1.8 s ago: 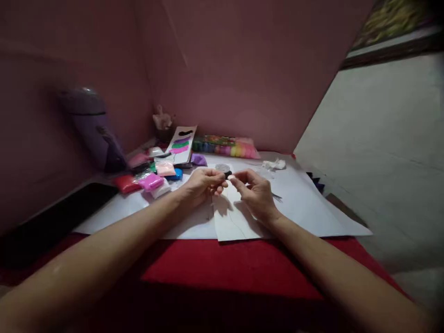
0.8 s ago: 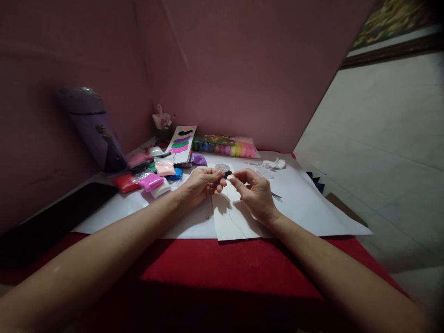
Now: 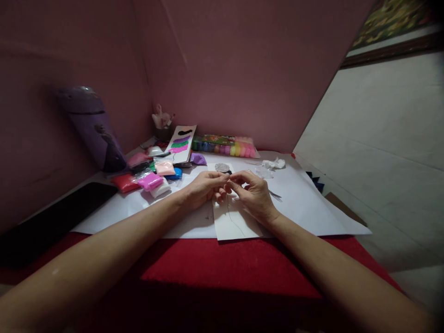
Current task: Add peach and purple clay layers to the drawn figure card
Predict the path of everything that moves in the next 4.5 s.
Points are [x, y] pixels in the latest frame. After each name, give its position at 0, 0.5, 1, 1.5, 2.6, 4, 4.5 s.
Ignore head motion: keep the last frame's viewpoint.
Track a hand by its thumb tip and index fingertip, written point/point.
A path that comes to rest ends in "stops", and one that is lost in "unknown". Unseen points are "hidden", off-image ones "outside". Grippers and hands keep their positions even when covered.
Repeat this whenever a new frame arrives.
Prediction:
left hand: [234, 176]/[233, 185] [232, 183]/[235, 184] [224, 177]/[227, 178] [228, 177]/[230, 181] [231, 181]/[237, 180] [233, 178]/[235, 183] [228, 173]/[228, 176]
right hand: [228, 181]/[227, 183] [229, 183]/[223, 173] [232, 180]/[229, 183] [231, 181]/[227, 185] [239, 182]/[237, 186] [237, 183]/[237, 189] [237, 177]/[237, 183]

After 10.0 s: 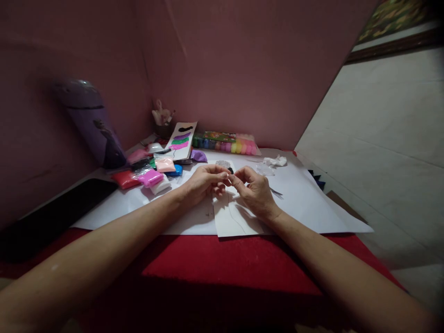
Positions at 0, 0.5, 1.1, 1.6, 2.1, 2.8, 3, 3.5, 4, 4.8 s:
left hand: [231, 177]/[230, 175] [233, 175]/[228, 177] [226, 179]/[230, 175] [226, 176]/[227, 178] [234, 179]/[228, 179] [238, 180]/[226, 182] [239, 181]/[225, 183] [236, 175]/[225, 183] [239, 182]/[227, 183] [236, 178]/[226, 182]

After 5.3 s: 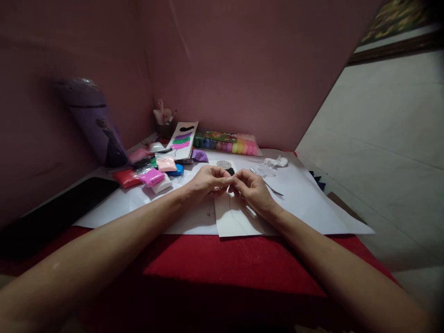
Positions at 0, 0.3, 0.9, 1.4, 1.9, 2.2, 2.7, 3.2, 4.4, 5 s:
left hand: [241, 179]/[229, 183] [239, 179]/[230, 183] [238, 180]/[229, 184] [241, 180]/[229, 185] [236, 174]/[222, 180] [228, 170]/[223, 176] [231, 174]/[226, 177] [233, 173]/[229, 178] [238, 173]/[231, 184] [236, 173]/[230, 177]
right hand: [227, 177]/[233, 184] [227, 177]/[233, 184] [227, 178]/[233, 184] [227, 180]/[233, 187] [231, 175]/[235, 182] [227, 181]/[229, 187] [225, 189]/[222, 186] [230, 180]/[230, 180] [230, 181]/[228, 175] [229, 179]/[229, 179]

